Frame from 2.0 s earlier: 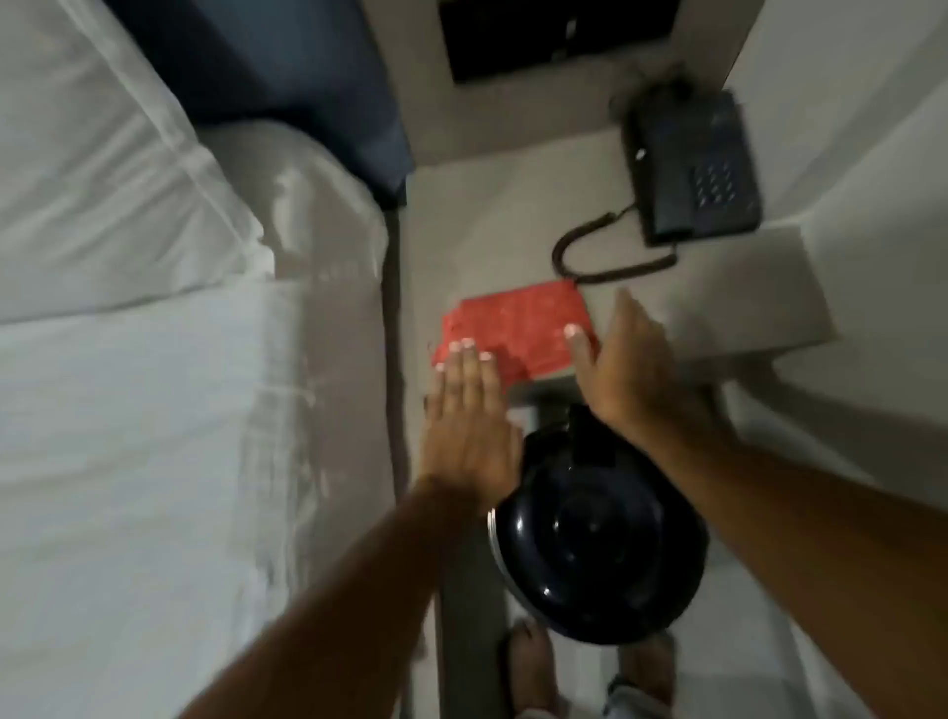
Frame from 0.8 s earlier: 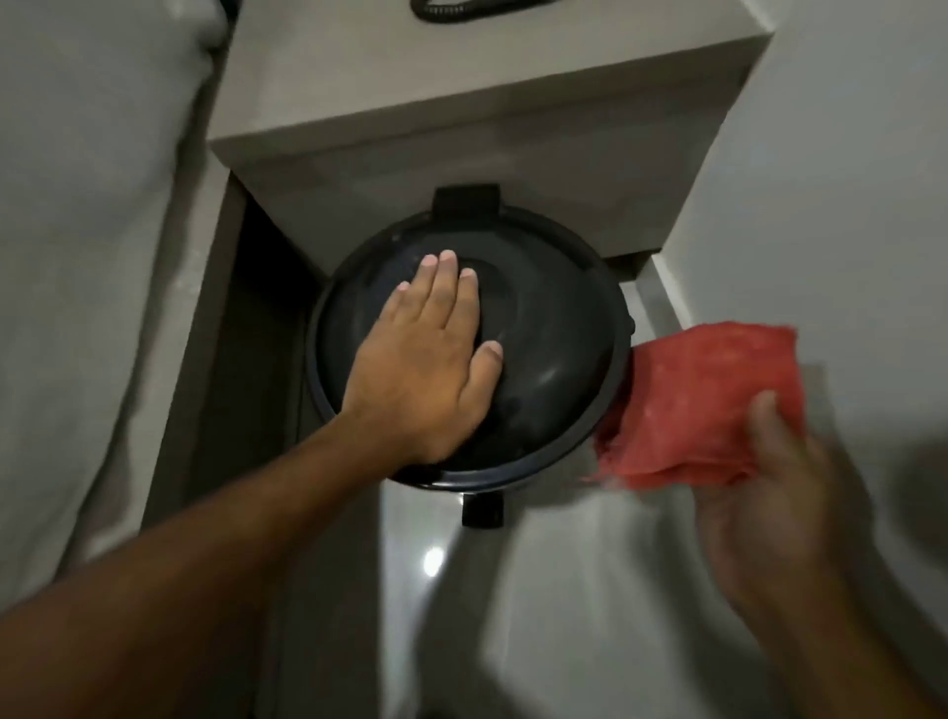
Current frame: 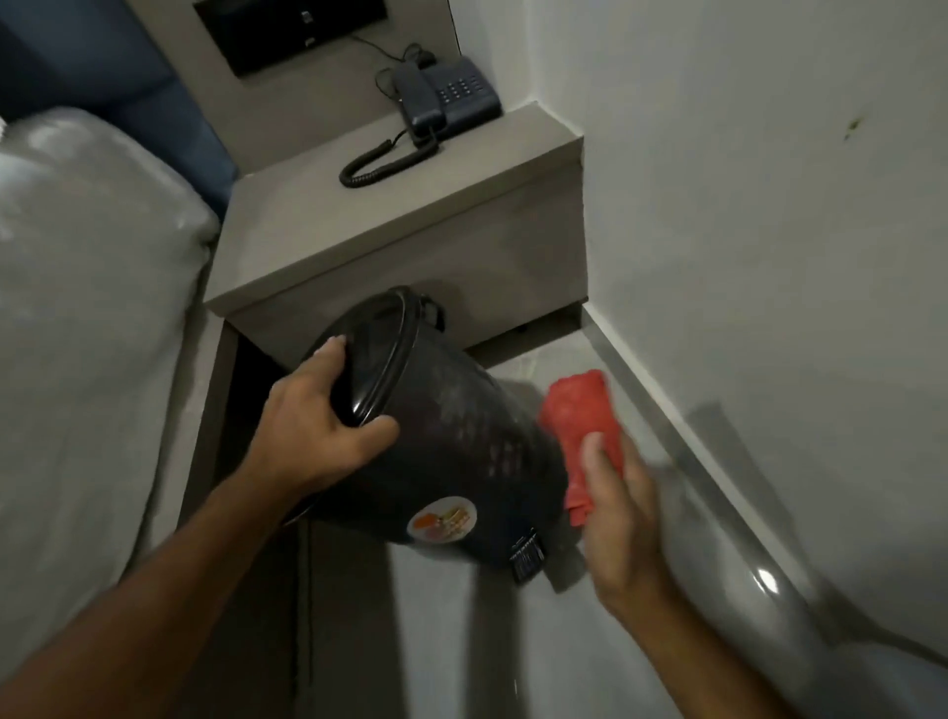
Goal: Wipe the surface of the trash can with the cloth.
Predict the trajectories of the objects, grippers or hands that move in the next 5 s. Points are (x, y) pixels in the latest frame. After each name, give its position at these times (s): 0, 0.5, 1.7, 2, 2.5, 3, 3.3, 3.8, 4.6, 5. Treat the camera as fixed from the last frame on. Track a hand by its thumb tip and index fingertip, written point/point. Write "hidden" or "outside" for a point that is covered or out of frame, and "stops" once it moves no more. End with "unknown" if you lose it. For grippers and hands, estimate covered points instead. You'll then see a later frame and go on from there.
red cloth: (581, 430) (549, 460) (480, 405) (542, 424) (605, 442) (645, 435) (641, 443) (629, 455) (537, 390) (566, 457)
black pedal trash can: (437, 445) (406, 422) (425, 424) (419, 417) (441, 416) (448, 403) (449, 392) (449, 395) (444, 415) (458, 405)
left hand: (402, 417)/(370, 339) (350, 426)/(339, 336) (407, 383)/(363, 336) (496, 398)/(418, 318) (542, 437)/(471, 316) (519, 447)/(423, 369) (488, 461)/(438, 352) (429, 446)/(416, 342) (384, 418)/(359, 357) (407, 401)/(375, 367)
right hand: (581, 427)/(556, 404) (519, 417)/(536, 411) (409, 447)/(435, 378) (532, 433)/(531, 413) (661, 406)/(617, 411) (657, 407)/(642, 398) (666, 406)/(639, 410) (657, 413)/(636, 424) (487, 367)/(503, 341) (538, 480)/(585, 444)

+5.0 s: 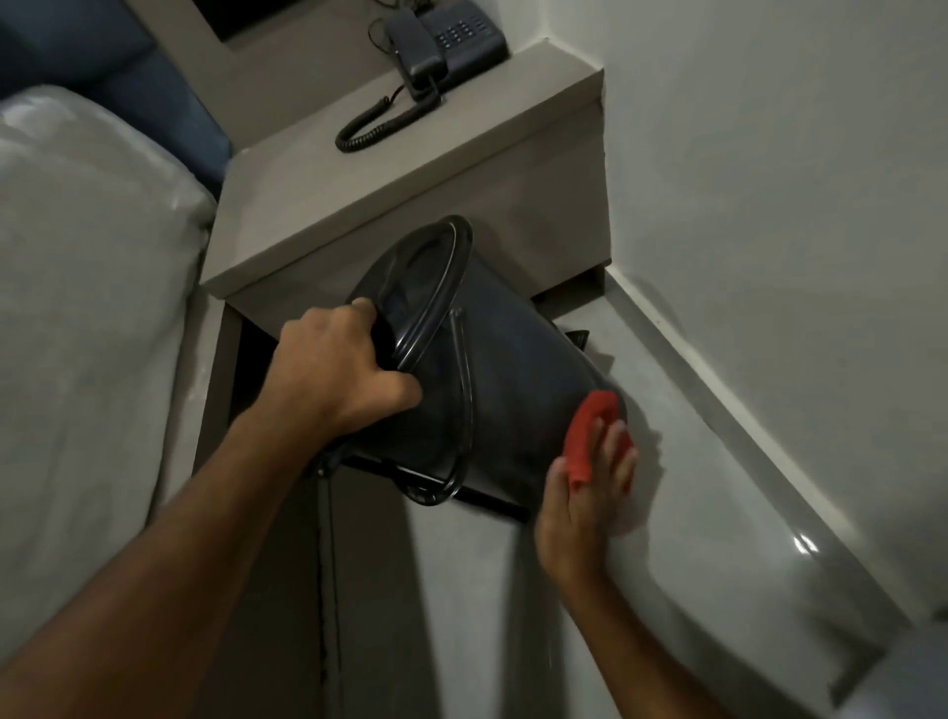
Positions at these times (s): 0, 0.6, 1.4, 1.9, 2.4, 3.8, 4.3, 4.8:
red cloth: (595, 430) (557, 347) (512, 469) (510, 373) (572, 330) (584, 354) (608, 385) (654, 412)
black pedal trash can: (474, 378) (467, 376) (467, 370) (462, 373) (463, 386) (469, 402) (462, 381) (474, 390)
left hand: (416, 375)/(380, 340) (414, 382)/(378, 348) (408, 385)/(372, 360) (440, 363)/(388, 347) (387, 397)/(354, 363) (358, 440)/(354, 335) (426, 464)/(408, 361) (433, 507)/(461, 332)
right hand: (565, 456)/(616, 415) (484, 336)/(507, 269) (449, 541)/(433, 477) (453, 392)/(451, 325) (583, 319)/(575, 316) (585, 338)/(556, 337) (621, 363)/(592, 360) (683, 384)/(658, 379)

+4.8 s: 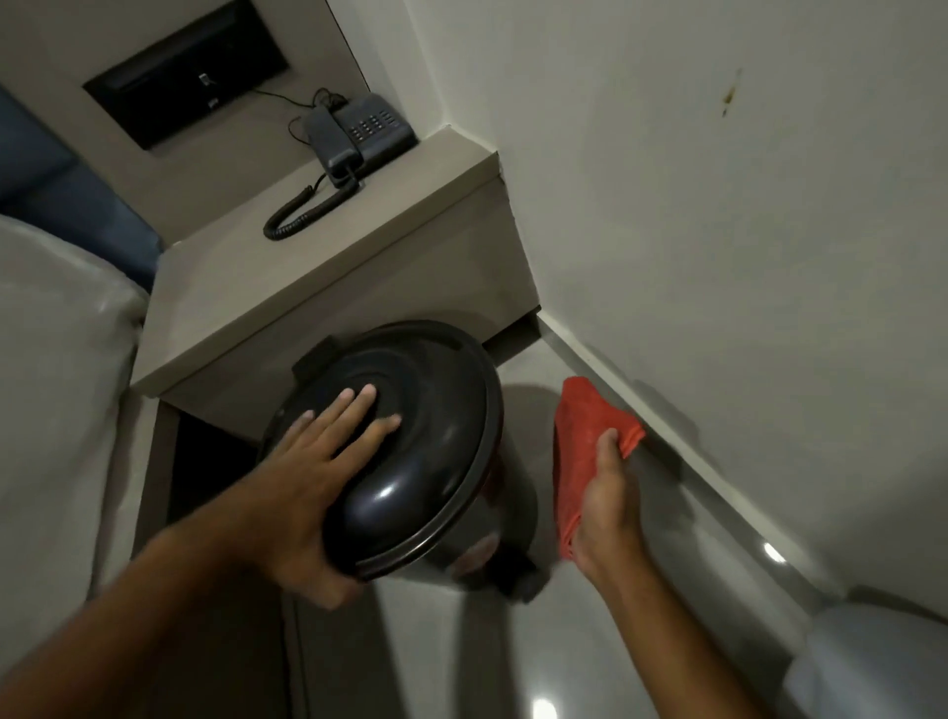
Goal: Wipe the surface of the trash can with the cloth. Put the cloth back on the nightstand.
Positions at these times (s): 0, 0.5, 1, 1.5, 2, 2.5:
red cloth: (587, 452) (515, 478) (449, 537) (217, 181) outside (215, 256)
black pedal trash can: (415, 457) (374, 476) (363, 441) stops
left hand: (377, 588)/(390, 406) (407, 432)/(372, 378) (410, 363)/(352, 350) (141, 243)/(262, 305) outside (176, 288)/(169, 282)
right hand: (606, 424)/(587, 418) (516, 467)/(497, 455) (498, 480)/(444, 481) (324, 98)/(213, 81) (68, 3)/outside (239, 255)/(267, 241)

